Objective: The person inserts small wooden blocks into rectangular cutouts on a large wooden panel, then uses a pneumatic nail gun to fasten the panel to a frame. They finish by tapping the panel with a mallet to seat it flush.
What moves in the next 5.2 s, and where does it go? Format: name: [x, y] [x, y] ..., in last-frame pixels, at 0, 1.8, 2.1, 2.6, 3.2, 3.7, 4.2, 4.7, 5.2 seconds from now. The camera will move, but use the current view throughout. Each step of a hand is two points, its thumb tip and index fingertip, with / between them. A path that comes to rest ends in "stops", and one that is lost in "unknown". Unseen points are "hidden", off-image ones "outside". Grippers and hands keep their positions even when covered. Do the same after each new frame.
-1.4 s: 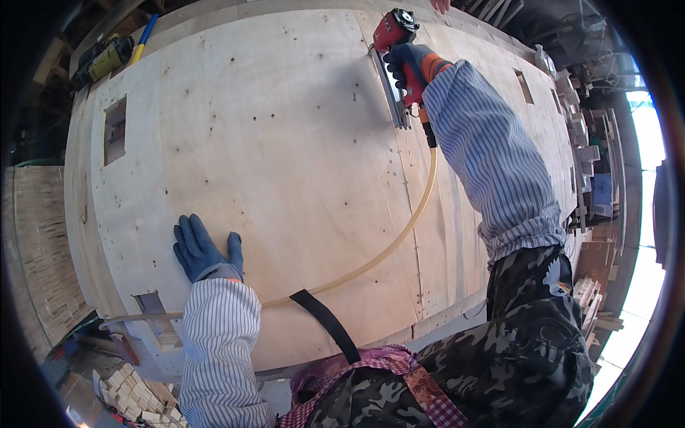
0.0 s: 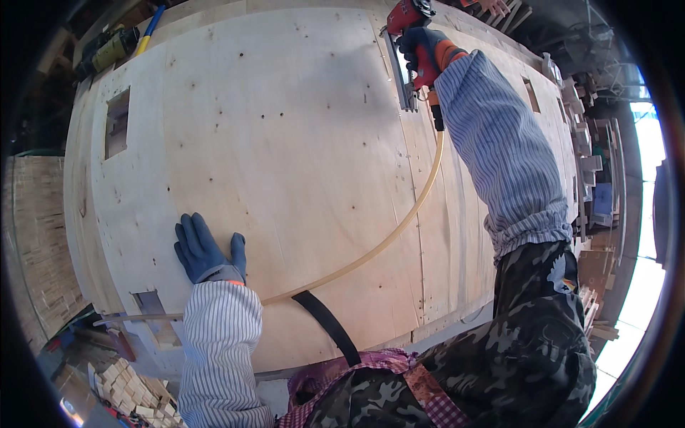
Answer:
red pneumatic nail gun: [412, 45] hidden [400, 26] [398, 27] [397, 26] [396, 18] [397, 20] [399, 19] [418, 54]

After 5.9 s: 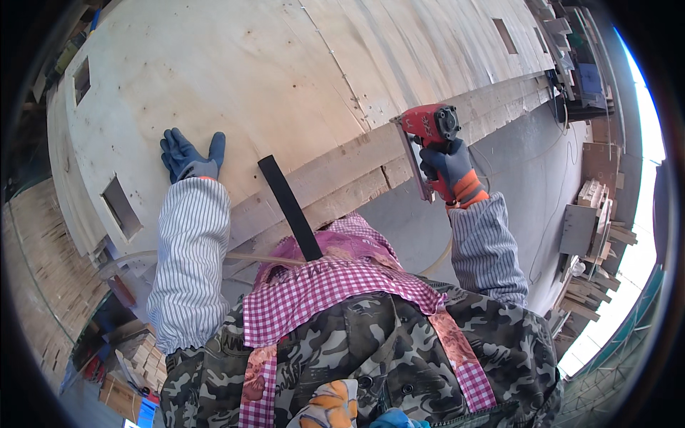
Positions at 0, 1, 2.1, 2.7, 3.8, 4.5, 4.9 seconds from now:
red pneumatic nail gun: [430, 144] [395, 149] [391, 137] [397, 155] [120, 359] [129, 284] [130, 307]
right hand: [423, 151]/[423, 148] [399, 146]/[394, 138] [394, 136]/[396, 127] [404, 142]/[404, 141] [146, 319]/[132, 299] [295, 134]/[287, 123] [256, 191]/[251, 179]

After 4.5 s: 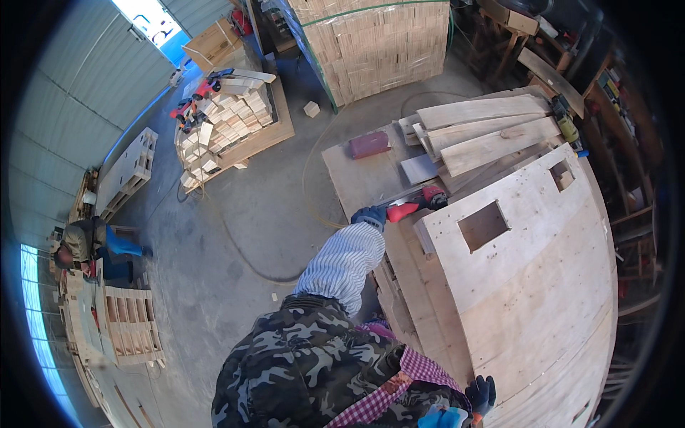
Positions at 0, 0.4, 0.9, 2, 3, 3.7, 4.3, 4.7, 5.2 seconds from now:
red pneumatic nail gun: [414, 204] [414, 218] [414, 218] [414, 218] [414, 218] [414, 218] hidden hidden hidden
left hand: [381, 218]/[378, 212] [391, 254]/[385, 222] [403, 328]/[420, 303] outside outside outside outside outside outside
right hand: [488, 382]/[492, 373] [467, 365]/[470, 356] [427, 426]/[432, 417] outside outside outside unknown

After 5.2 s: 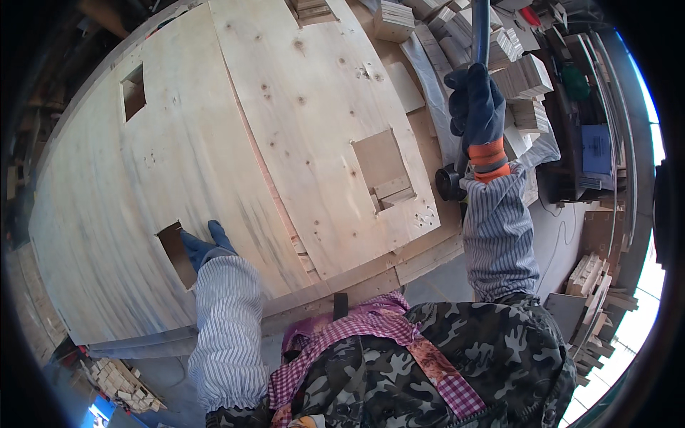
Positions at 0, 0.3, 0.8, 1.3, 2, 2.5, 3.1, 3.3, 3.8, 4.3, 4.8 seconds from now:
square-headed metal mallet: [481, 32] [404, 92] [396, 102] [475, 50] [398, 107] [482, 23] [478, 33] [402, 90] [398, 101] [427, 63] [407, 133]
right hand: [469, 76]/[446, 93] [414, 112]/[411, 138] [416, 109]/[410, 133] [454, 92]/[436, 101] [421, 119]/[414, 137] [472, 64]/[443, 78] [463, 70]/[441, 83] [414, 117]/[415, 139] [422, 110]/[414, 131] [437, 107]/[423, 124] [412, 162]/[407, 181]

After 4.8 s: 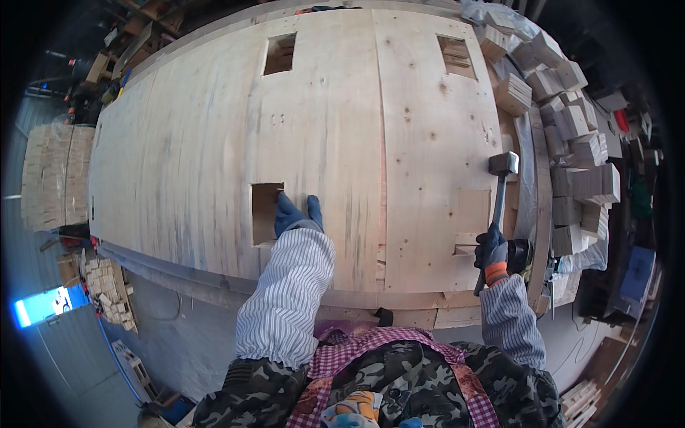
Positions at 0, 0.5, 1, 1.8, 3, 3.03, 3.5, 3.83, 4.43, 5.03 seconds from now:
square-headed metal mallet: [500, 198] [465, 267] [512, 182] [272, 76] [286, 97] [293, 118] [263, 55] [287, 120] [302, 131] [345, 198]
left hand: [312, 201]/[280, 197] [317, 199]/[281, 193] [216, 229]/[191, 230] unknown
right hand: [493, 224]/[482, 239] [447, 300]/[447, 304] [459, 242]/[436, 239] [279, 119]/[290, 140] [297, 120]/[305, 141] [306, 137]/[314, 159] [281, 100]/[288, 124] [302, 137]/[319, 159] [319, 154]/[327, 182] [357, 238]/[364, 253]

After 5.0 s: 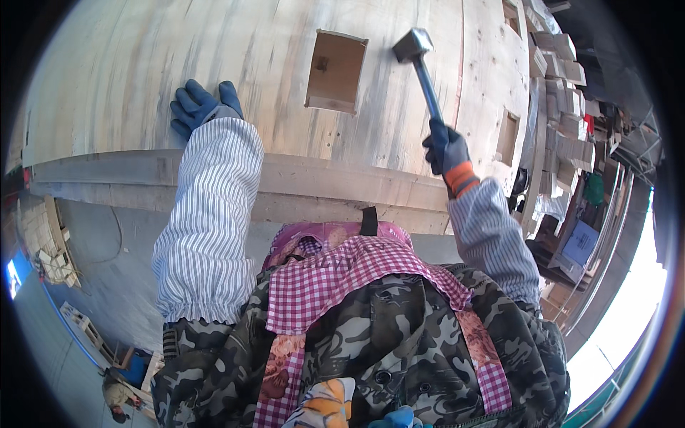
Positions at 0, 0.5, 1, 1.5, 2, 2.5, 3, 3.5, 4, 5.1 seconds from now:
square-headed metal mallet: [424, 79] [408, 187] [552, 244] [498, 195] [497, 207] [442, 227] [252, 198] [56, 133] [93, 123] [99, 134]
left hand: [223, 85]/[187, 84] [212, 115]/[192, 105] [247, 258]/[234, 254] [268, 276]/[252, 273] [282, 297]/[270, 297] [248, 298]/[245, 298] [240, 317]/[241, 315] [197, 315]/[201, 314] [148, 290]/[151, 290] [93, 250]/[96, 249]
right hand: [433, 121]/[426, 140] [404, 212]/[397, 209] [547, 252]/[531, 239] [493, 203]/[477, 208] [496, 207]/[477, 210] [447, 230]/[421, 236] [257, 200]/[252, 215] [55, 140]/[72, 153] [94, 134]/[104, 150] [98, 143]/[106, 164]

